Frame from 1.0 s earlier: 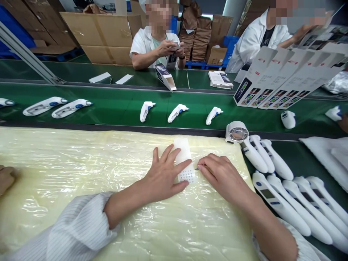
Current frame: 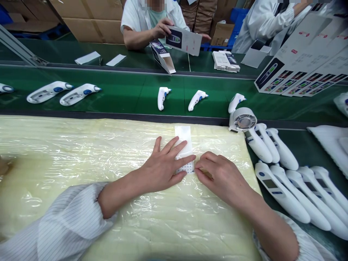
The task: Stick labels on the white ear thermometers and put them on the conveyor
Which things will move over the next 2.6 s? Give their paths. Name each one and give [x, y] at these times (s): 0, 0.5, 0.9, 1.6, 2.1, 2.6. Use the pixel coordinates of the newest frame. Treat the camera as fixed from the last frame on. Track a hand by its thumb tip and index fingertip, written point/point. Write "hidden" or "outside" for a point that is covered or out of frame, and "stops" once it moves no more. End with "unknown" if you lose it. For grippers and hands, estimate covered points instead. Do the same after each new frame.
white ear thermometer: [79, 94] [79, 94] [79, 94] [111, 89] [161, 132] [171, 143]
small label pick with tan handle: [201, 170] [206, 169] [203, 146] [192, 136] [195, 134] [197, 135]
left hand: [185, 172]/[195, 158] [185, 172]/[195, 158] [186, 177]/[192, 153] [129, 82]/[125, 77] [170, 128]/[170, 118] [185, 140]/[185, 133]
right hand: [199, 168]/[196, 172] [198, 167]/[198, 171] [192, 145]/[195, 148] [181, 133]/[184, 138] [186, 131]/[188, 135] [186, 132]/[187, 135]

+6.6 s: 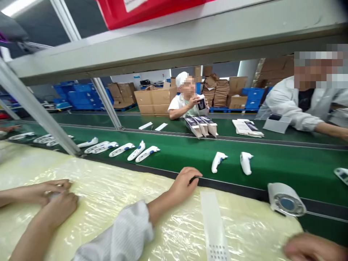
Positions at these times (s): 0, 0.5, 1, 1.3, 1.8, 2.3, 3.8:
white ear thermometer: [136, 151] [143, 149] [164, 142] [213, 202] [213, 205] [213, 207] [216, 211]
small label pick with tan handle: hidden hidden hidden [243, 247] [245, 245] [244, 243] [235, 204]
left hand: [194, 178]/[201, 176] [153, 144]/[150, 141] [168, 146]/[165, 142] [223, 211]/[218, 189] [219, 204]/[218, 192] [219, 206]/[217, 194] [217, 200]/[217, 192]

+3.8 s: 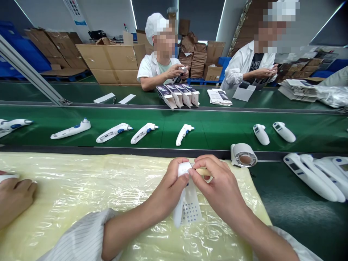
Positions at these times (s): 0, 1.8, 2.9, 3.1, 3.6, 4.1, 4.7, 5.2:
white ear thermometer: [182, 185] [275, 137] stops
white ear thermometer: [71, 130] hidden [181, 176] [182, 176] [182, 178] [186, 181] [186, 182] [170, 156]
small label pick with tan handle: [202, 172] [212, 183] [202, 202] [200, 202] [213, 178] [209, 173] [209, 172] [224, 167]
right hand: [193, 170]/[192, 172] [203, 181]/[203, 185] [198, 199]/[197, 203] [196, 199]/[196, 202] [201, 176]/[202, 179] [198, 170]/[198, 171] [197, 170]/[198, 173] [210, 164]/[210, 165]

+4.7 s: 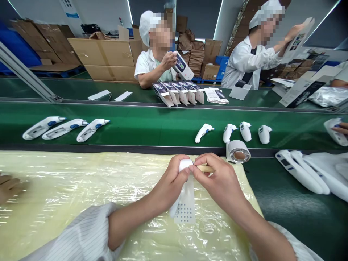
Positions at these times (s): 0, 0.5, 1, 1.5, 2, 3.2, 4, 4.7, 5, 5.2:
white ear thermometer: [182, 178] [166, 153] [158, 126] [254, 133] stops
white ear thermometer: [91, 130] [91, 130] [91, 130] [91, 130] [91, 130] [156, 132] [185, 175] stops
small label pick with tan handle: [204, 168] [219, 163] [211, 168] [201, 203] [200, 204] [208, 181] [211, 163] [208, 165] stops
left hand: [187, 166]/[190, 162] [172, 139]/[175, 137] [165, 122]/[163, 117] [188, 218]/[192, 191] [189, 218]/[193, 190] [160, 126]/[156, 125] [195, 167]/[190, 156] [190, 174]/[194, 159] [190, 169]/[194, 161] [191, 164]/[194, 160]
right hand: [193, 166]/[194, 169] [205, 160]/[206, 162] [202, 167]/[202, 171] [198, 198]/[196, 205] [197, 199]/[194, 205] [197, 179]/[197, 186] [200, 161]/[198, 165] stops

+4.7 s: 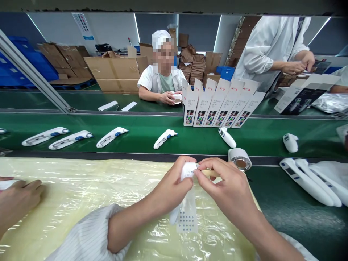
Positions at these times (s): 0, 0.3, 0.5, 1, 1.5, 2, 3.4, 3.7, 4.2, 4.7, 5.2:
white ear thermometer: [184, 181] [185, 181] [185, 181] [169, 159] [166, 137] [256, 148] stops
white ear thermometer: [111, 136] [111, 136] [111, 136] [111, 136] [111, 136] [111, 136] [111, 136] [111, 136] [156, 138] [180, 171] [180, 174]
small label pick with tan handle: [209, 173] [209, 172] [209, 172] [230, 168] [210, 194] [199, 210] [201, 204] [204, 184] [207, 163] [207, 167] [206, 167]
left hand: [192, 182]/[195, 167] [191, 177]/[196, 168] [193, 171]/[196, 168] [176, 143]/[179, 140] [169, 131]/[167, 125] [182, 203]/[186, 187] [182, 203]/[186, 187] [157, 148]/[159, 141] [165, 144]/[164, 134] [189, 172]/[192, 159] [190, 170]/[194, 160]
right hand: [200, 170]/[197, 173] [199, 170]/[197, 173] [200, 170]/[197, 173] [215, 166]/[214, 168] [206, 194]/[202, 197] [196, 206]/[192, 212] [191, 203]/[193, 211] [190, 184]/[192, 190] [196, 160]/[197, 166] [198, 164]/[195, 168] [198, 163]/[194, 168]

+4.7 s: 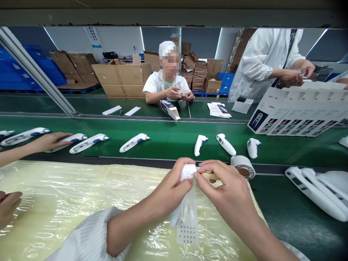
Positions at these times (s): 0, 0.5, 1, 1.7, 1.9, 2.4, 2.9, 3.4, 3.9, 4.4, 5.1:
white ear thermometer: [183, 183] [184, 184] [180, 174] [188, 146] stops
small label pick with tan handle: [209, 175] [209, 176] [232, 171] [212, 202] [198, 219] [197, 220] [196, 221] [202, 208] [199, 176] [205, 180] [205, 177]
left hand: [191, 180]/[195, 166] [193, 178]/[196, 168] [185, 158]/[188, 155] [187, 166]/[191, 157] [185, 236]/[189, 202] [186, 243]/[189, 205] [187, 244]/[189, 204] [186, 243]/[190, 204] [186, 239]/[187, 203] [182, 222]/[183, 203] [177, 214]/[183, 203]
right hand: [200, 172]/[197, 176] [200, 171]/[197, 176] [214, 167]/[215, 170] [206, 193]/[204, 198] [196, 213]/[193, 222] [194, 215]/[191, 224] [192, 218]/[190, 224] [193, 206]/[193, 214] [184, 177]/[189, 179] [191, 181]/[196, 183] [194, 174]/[194, 182]

